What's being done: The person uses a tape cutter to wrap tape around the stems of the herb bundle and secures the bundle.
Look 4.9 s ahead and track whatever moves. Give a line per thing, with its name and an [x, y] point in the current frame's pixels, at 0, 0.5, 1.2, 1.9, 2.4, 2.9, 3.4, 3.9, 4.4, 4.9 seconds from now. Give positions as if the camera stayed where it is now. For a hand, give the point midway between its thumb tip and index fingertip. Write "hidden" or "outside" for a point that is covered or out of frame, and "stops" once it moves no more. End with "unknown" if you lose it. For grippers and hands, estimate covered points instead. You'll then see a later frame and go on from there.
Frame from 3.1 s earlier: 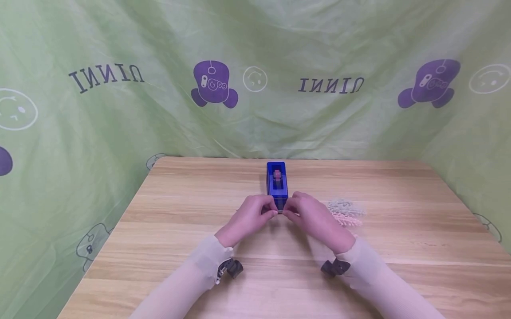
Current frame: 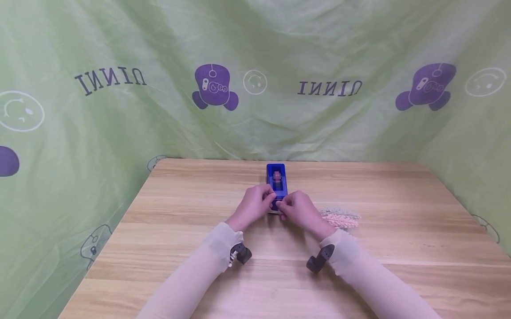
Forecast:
pink and grey dried herb bundle: [339, 219] [339, 221] [338, 221] [337, 222] [337, 222] [336, 229] [340, 211] [339, 211] [340, 210] [343, 211]
left hand: [275, 198] [275, 198] [275, 198] [275, 198] [275, 198] [276, 198] [275, 197] [273, 201] [274, 215] [274, 216]

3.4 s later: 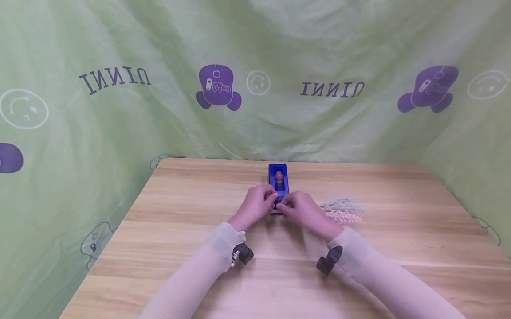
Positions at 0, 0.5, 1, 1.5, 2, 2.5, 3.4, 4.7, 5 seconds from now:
left hand: [277, 197] [275, 200] [276, 215] [276, 215] [276, 215] [276, 216] stops

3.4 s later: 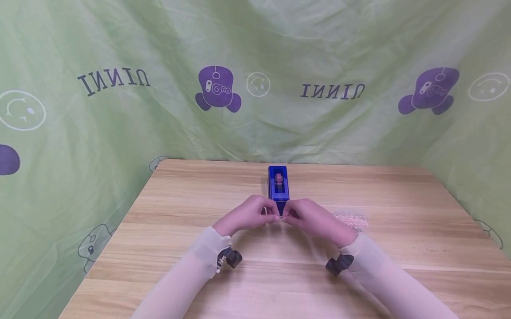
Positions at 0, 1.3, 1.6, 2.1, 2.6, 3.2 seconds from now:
right hand: [285, 222] [281, 221] [283, 222] [283, 224] [284, 226] [291, 231]

